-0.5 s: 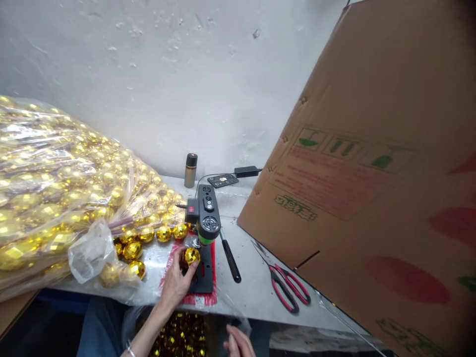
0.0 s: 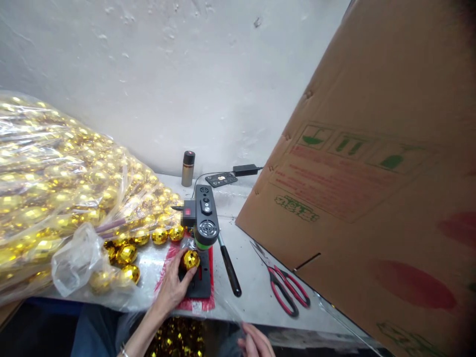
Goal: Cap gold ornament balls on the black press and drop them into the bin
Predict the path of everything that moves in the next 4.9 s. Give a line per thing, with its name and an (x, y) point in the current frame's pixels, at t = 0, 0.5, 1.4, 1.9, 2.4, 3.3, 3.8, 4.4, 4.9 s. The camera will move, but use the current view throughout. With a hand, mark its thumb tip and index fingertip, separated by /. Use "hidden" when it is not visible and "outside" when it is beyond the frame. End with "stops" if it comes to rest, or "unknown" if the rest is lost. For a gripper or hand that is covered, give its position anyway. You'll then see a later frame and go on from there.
gold ornament ball: (191, 260) (194, 264) (197, 266) (197, 266) (197, 266) (183, 311) hidden hidden hidden
gold ornament ball: (176, 233) (176, 233) (176, 233) (176, 233) (176, 233) (176, 233) (174, 235) (170, 237) (188, 260)
black press lever handle: (231, 271) (231, 271) (225, 287) (225, 287) (225, 287) (229, 279) (227, 281) (228, 278) (231, 276)
left hand: (192, 265)/(186, 250) (196, 274)/(194, 253) (198, 279)/(196, 258) (196, 279)/(197, 258) (197, 277)/(197, 258) (195, 320)/(179, 274) (183, 229)/(182, 226) (175, 233)/(172, 230) (191, 261)/(185, 251)

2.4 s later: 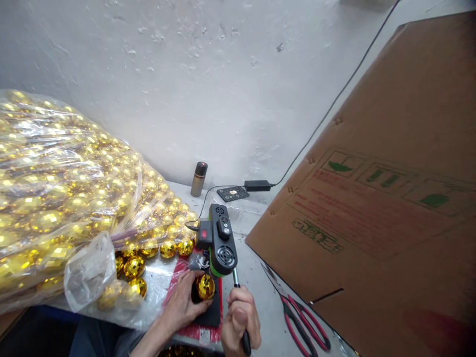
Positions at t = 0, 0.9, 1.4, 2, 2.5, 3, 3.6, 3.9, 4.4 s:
gold ornament ball: (205, 287) (189, 338) hidden hidden hidden hidden hidden hidden hidden
gold ornament ball: (185, 247) (185, 247) (183, 249) (180, 252) (198, 281) (206, 288) stops
black press lever handle: (242, 322) (250, 314) (247, 316) (248, 312) (251, 311) (252, 313) (250, 317) (242, 324) (240, 325)
left hand: (204, 299)/(204, 277) (201, 350)/(185, 294) (191, 243)/(190, 239) (184, 247)/(181, 243) (200, 280)/(193, 267) (204, 295)/(199, 273) (206, 293)/(203, 274) (204, 294)/(202, 276) (207, 295)/(203, 279)
right hand: (239, 307)/(225, 316) (245, 288)/(232, 306) (243, 292)/(230, 309) (243, 290)/(233, 307) (244, 286)/(234, 305) (244, 288)/(233, 307) (244, 291)/(233, 308) (240, 302)/(228, 320) (238, 307)/(225, 318)

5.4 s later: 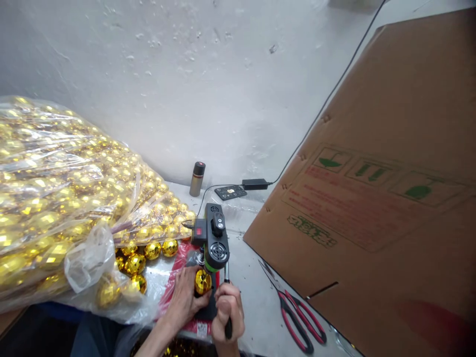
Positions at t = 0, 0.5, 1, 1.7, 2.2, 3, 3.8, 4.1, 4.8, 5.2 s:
gold ornament ball: (203, 282) outside hidden hidden hidden hidden hidden hidden hidden hidden
gold ornament ball: (170, 247) (170, 247) (181, 259) (199, 279) (203, 282) (202, 281) (203, 282) (202, 281) hidden hidden
gold ornament ball: (152, 250) (152, 250) (152, 250) (152, 250) (152, 250) (152, 250) (152, 250) (152, 250) (159, 248) (187, 269)
black press lever handle: (228, 313) (239, 307) (244, 305) (248, 297) (241, 309) (236, 313) (231, 315) (236, 313) (239, 308) (249, 294)
left hand: (206, 288)/(203, 270) (182, 272)/(179, 254) (186, 266)/(184, 246) (203, 286)/(198, 266) (205, 288)/(202, 272) (204, 290)/(203, 273) (205, 292)/(204, 273) (206, 290)/(203, 270) (159, 253)/(165, 237) (190, 265)/(186, 257)
right hand: (230, 298)/(217, 308) (232, 284)/(221, 296) (236, 279)/(224, 294) (240, 272)/(229, 292) (234, 289)/(224, 303) (230, 295)/(219, 304) (227, 299)/(214, 307) (233, 294)/(221, 305) (234, 287)/(223, 302) (241, 267)/(232, 293)

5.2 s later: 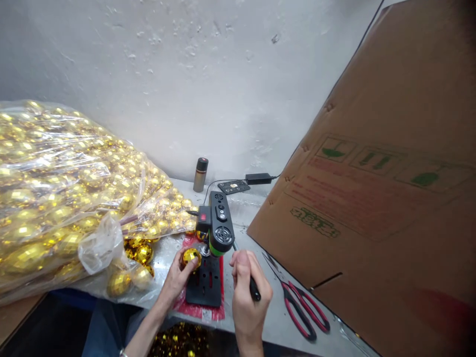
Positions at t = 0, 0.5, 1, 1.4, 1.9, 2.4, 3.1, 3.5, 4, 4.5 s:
gold ornament ball: (191, 259) (202, 266) (207, 270) (206, 271) (207, 272) (206, 272) (207, 273) (196, 290) hidden hidden
gold ornament ball: hidden (163, 243) (163, 243) (163, 243) (163, 243) (163, 243) (163, 243) (163, 243) (171, 240) (199, 264)
black press lever handle: (249, 279) (247, 284) (248, 287) (239, 298) (240, 302) (239, 301) (227, 298) (244, 289) (240, 292) (249, 278)
left hand: (194, 257)/(191, 249) (206, 271)/(200, 255) (208, 281)/(206, 261) (210, 284)/(208, 265) (209, 284)/(208, 267) (208, 284)/(208, 266) (210, 282)/(208, 264) (202, 299)/(194, 267) (179, 241)/(175, 238) (203, 265)/(196, 254)
right hand: (242, 254)/(233, 278) (240, 261)/(229, 279) (239, 263)/(228, 277) (234, 281)/(224, 293) (233, 283)/(221, 292) (234, 284)/(221, 293) (228, 288)/(217, 294) (239, 267)/(227, 280) (236, 272)/(224, 284) (242, 254)/(233, 275)

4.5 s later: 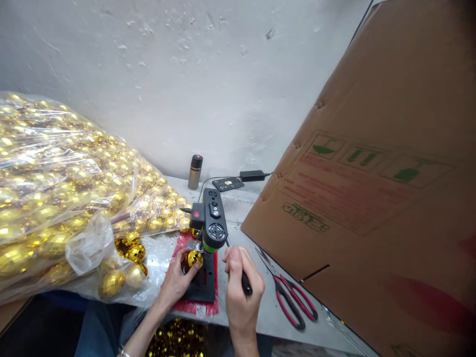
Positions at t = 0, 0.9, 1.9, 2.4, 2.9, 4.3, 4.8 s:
gold ornament ball: (193, 261) (200, 268) (198, 264) (194, 257) (202, 268) stops
black press lever handle: (241, 274) (235, 290) (237, 289) (237, 288) (237, 288) (232, 295) (232, 294)
left hand: (197, 262)/(191, 251) (201, 281)/(202, 260) (201, 278)/(200, 259) (196, 265)/(194, 250) (203, 280)/(202, 260) stops
right hand: (235, 250)/(225, 271) (230, 271)/(219, 284) (231, 268)/(220, 282) (231, 266)/(219, 279) (230, 267)/(219, 279) (227, 279)/(216, 290) (228, 277)/(217, 289)

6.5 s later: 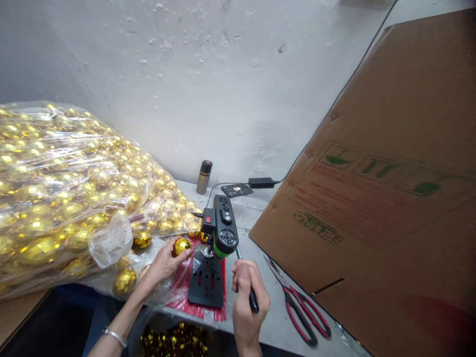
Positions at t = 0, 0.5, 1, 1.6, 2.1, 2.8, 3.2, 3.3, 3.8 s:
gold ornament ball: (181, 248) (204, 269) (205, 274) (206, 265) (208, 273) stops
black press lever handle: (249, 289) (254, 281) (253, 283) (254, 281) (252, 289) (243, 303) (243, 302) (242, 301) (241, 297)
left hand: (188, 249)/(185, 241) (207, 280)/(207, 257) (210, 283)/(208, 262) (208, 270)/(205, 256) (209, 284)/(209, 264) stops
right hand: (244, 265)/(231, 279) (245, 257)/(236, 276) (245, 261)/(234, 277) (247, 257)/(235, 274) (243, 267)/(232, 279) (238, 284)/(225, 292) stops

